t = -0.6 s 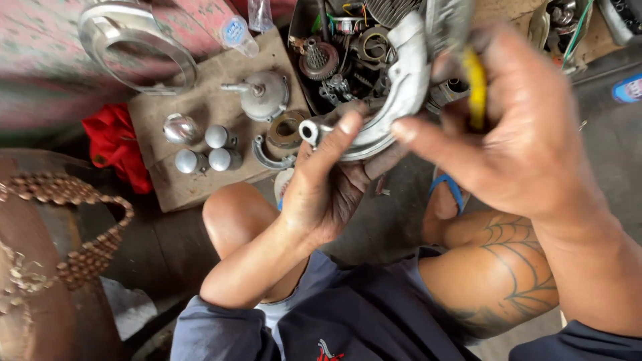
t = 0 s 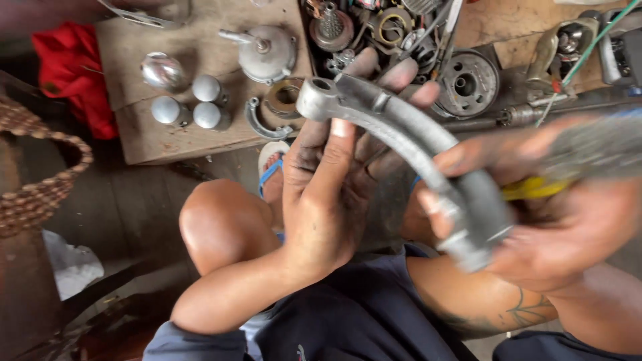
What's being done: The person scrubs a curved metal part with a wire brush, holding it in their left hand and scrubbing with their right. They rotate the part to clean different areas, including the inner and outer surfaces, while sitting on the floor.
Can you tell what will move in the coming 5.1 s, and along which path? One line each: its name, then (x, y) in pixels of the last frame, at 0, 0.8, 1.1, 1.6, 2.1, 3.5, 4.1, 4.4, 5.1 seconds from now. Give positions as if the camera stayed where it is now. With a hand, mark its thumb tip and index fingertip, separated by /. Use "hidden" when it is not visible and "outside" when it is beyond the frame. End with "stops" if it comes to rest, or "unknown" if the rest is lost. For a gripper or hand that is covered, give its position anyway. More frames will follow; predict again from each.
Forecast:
curved metal brake shoe: (419, 145) (426, 144) (402, 122) (408, 151) (427, 163) (407, 164) (410, 165) (408, 168) (402, 165)
yellow-handled wire brush: (562, 172) (549, 213) (583, 122) (568, 149) (544, 147) (475, 206) (475, 225) (478, 202) (469, 211)
left hand: (345, 124)/(371, 62) (418, 180)/(431, 112) (409, 149)/(413, 84) (420, 192)/(421, 102) (417, 185)/(434, 107) (410, 196)/(426, 116) (415, 186)/(431, 118) (419, 176)/(431, 125) (412, 167)/(426, 117)
right hand: (461, 255)/(451, 159) (440, 243)/(504, 176) (486, 143)/(576, 94) (544, 134)/(547, 161) (505, 123)/(534, 84) (458, 190)/(440, 158) (433, 209)/(427, 187) (468, 181)/(443, 172) (455, 197)/(419, 182)

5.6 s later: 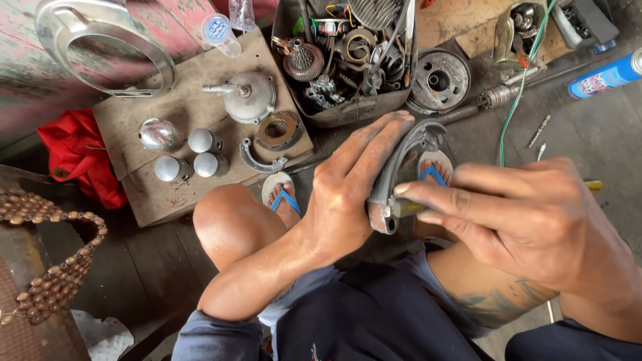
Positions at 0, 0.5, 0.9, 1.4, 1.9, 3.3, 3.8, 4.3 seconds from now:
curved metal brake shoe: (392, 165) (395, 164) (396, 160) (396, 157) (397, 164) (405, 162) (413, 173) (416, 194)
yellow-handled wire brush: (461, 204) (464, 188) (471, 181) (470, 169) (461, 172) (462, 187) (466, 191) (487, 164)
left hand: (403, 168)/(402, 121) (405, 163)/(399, 118) (400, 158)/(400, 113) (410, 191)/(397, 109) (408, 167)/(404, 112) (414, 166)/(412, 119) (416, 224)/(414, 125) (413, 175)/(418, 135)
right hand: (444, 196)/(414, 188) (433, 187)/(416, 163) (434, 188)/(420, 162) (434, 167)/(419, 145) (425, 169)/(415, 138) (427, 187)/(417, 160) (426, 194)/(422, 163) (454, 153)/(453, 117)

